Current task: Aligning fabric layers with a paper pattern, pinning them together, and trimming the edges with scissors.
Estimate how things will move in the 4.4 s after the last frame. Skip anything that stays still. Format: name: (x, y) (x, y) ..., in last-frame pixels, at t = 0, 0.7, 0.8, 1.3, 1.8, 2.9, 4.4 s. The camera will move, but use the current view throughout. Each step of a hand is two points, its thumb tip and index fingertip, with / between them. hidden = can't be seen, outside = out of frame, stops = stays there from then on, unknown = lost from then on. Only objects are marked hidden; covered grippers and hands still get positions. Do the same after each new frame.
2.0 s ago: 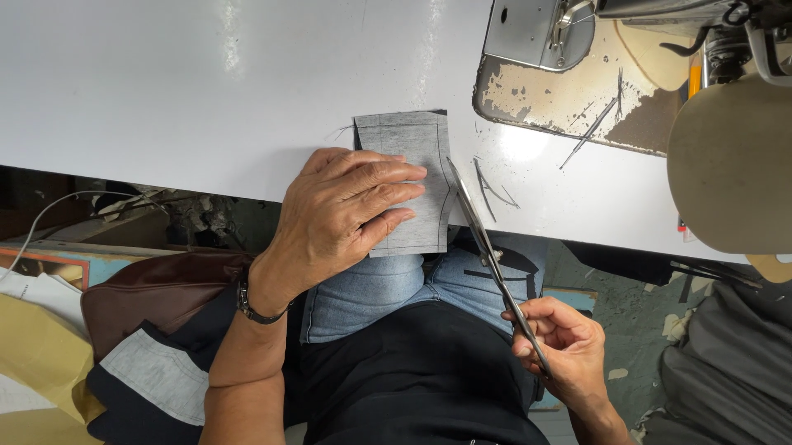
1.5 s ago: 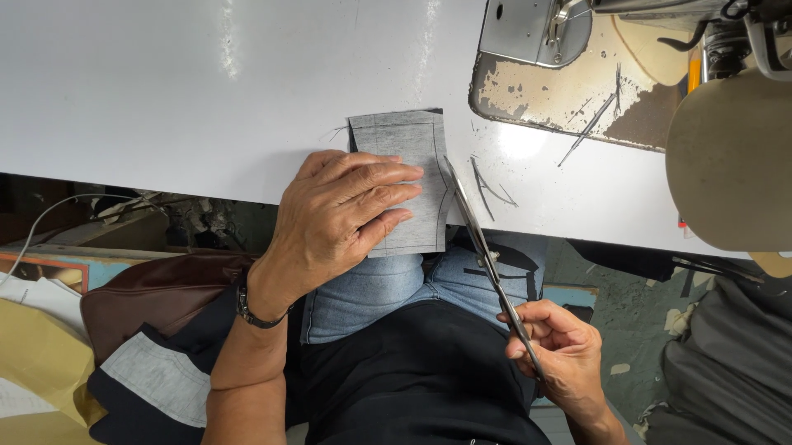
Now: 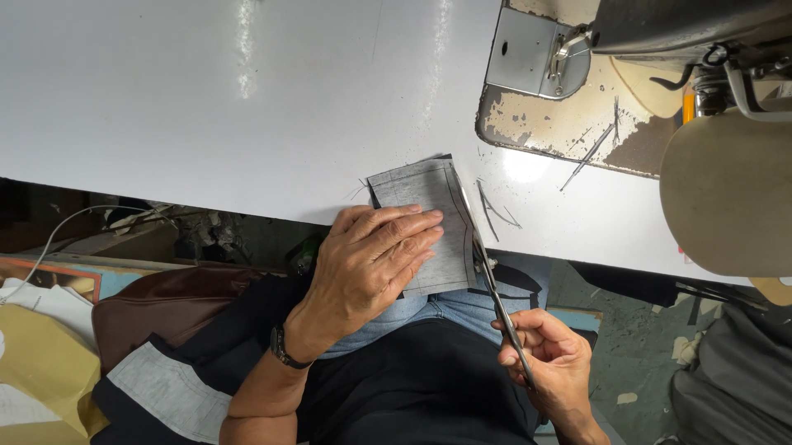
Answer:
metal tailor's scissors: (484, 265) (483, 265) (482, 263) (482, 266) (479, 261) (536, 263) (495, 268)
grey and black marked fabric piece: (424, 226) (426, 232) (425, 232) (425, 232) (426, 233) (384, 170) (385, 199)
left hand: (431, 239)/(441, 226) (433, 246)/(445, 232) (433, 247)/(446, 232) (433, 245)/(445, 233) (434, 243)/(445, 233) (413, 172)/(413, 143) (417, 194)/(429, 169)
right hand: (501, 345)/(498, 326) (497, 340)/(493, 320) (492, 340)/(492, 319) (496, 342)/(491, 320) (484, 343)/(487, 324) (543, 348)/(541, 328) (519, 346)/(512, 328)

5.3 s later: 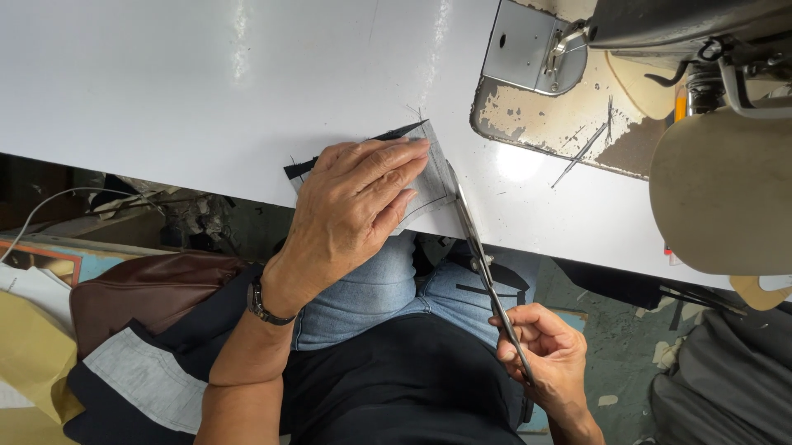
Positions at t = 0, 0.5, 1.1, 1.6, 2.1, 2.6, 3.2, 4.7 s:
metal tailor's scissors: (480, 260) (483, 264) (478, 252) (481, 251) (475, 246) (473, 239) (473, 236) (544, 291)
grey and black marked fabric piece: (377, 182) (380, 182) (380, 183) (384, 187) (383, 188) (385, 188) (384, 188) (482, 117)
left hand: (412, 185)/(424, 157) (413, 184)/(425, 156) (411, 187)/(425, 161) (411, 190)/(427, 166) (409, 192)/(426, 168) (411, 193)/(427, 169) (410, 194)/(427, 167) (607, 244)/(613, 171)
right hand: (497, 345)/(496, 323) (504, 342)/(499, 326) (492, 332)/(492, 314) (499, 331)/(495, 316) (490, 325)/(487, 307) (492, 323)/(486, 303) (486, 316)/(486, 300) (559, 396)/(546, 355)

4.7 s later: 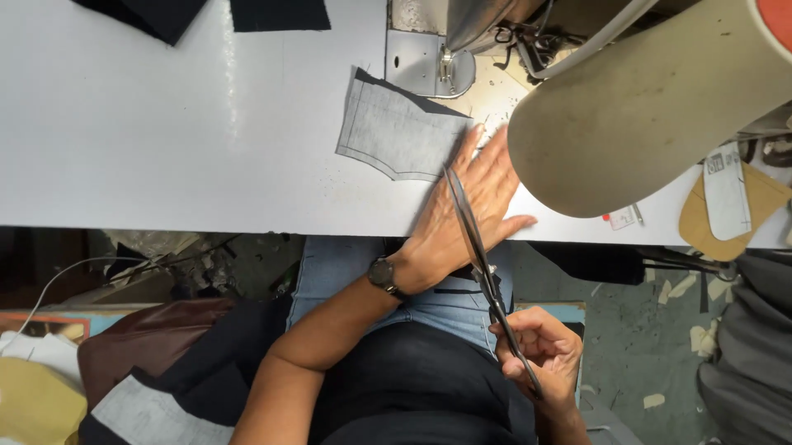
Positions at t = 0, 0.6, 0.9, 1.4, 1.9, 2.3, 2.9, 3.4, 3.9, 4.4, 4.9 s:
metal tailor's scissors: (483, 271) (503, 250) (480, 256) (458, 269) (448, 248) (449, 250) (447, 248) (444, 240) (436, 235) (426, 223) (423, 220)
grey and black marked fabric piece: (400, 127) (391, 152) (357, 192) (340, 187) (338, 188) (337, 187) (336, 186) (333, 185) stops
left hand: (537, 219)/(523, 152) (433, 211)/(417, 198) (331, 196)/(338, 181) (323, 190)/(329, 166) stops
right hand: (505, 364)/(498, 331) (517, 333)/(510, 311) (512, 333)/(499, 314) (527, 315)/(490, 323) (482, 317)/(478, 300) (481, 318)/(477, 304) (476, 320)/(476, 301) (474, 309)/(470, 292) (463, 305)/(463, 288) (455, 292)/(454, 275) (453, 288)/(453, 273)

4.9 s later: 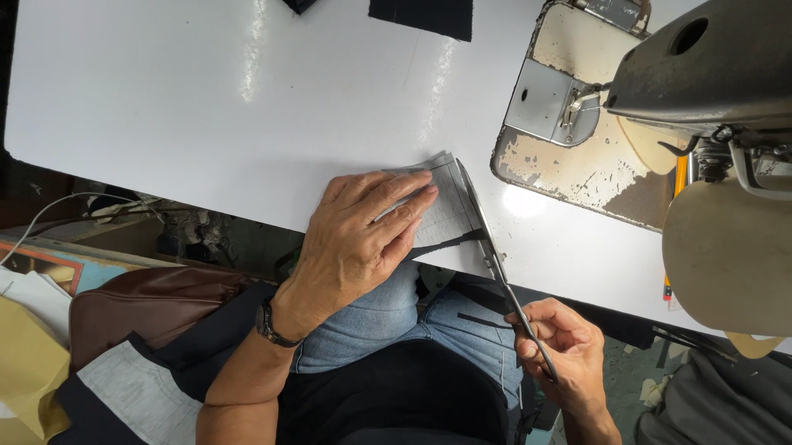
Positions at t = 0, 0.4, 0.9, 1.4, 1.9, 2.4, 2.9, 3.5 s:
metal tailor's scissors: (494, 258) (493, 251) (489, 248) (534, 278) (556, 287) (524, 294) (499, 284) (489, 296)
grey and black marked fabric piece: (422, 211) (422, 210) (421, 213) (356, 195) (504, 212) (427, 217) (425, 229) (352, 237)
left hand: (415, 209)/(433, 189) (413, 212)/(434, 190) (414, 213)/(433, 194) (412, 195)/(427, 156) (479, 272)/(495, 220) (393, 231)/(374, 194) (367, 282)/(334, 249) (314, 261)/(308, 238)
right hand: (519, 341)/(513, 320) (509, 332)/(507, 311) (502, 327)/(505, 311) (555, 371)/(538, 338) (566, 373)/(553, 346) (555, 366)/(525, 350) (515, 352)/(493, 344) (474, 357)/(465, 367)

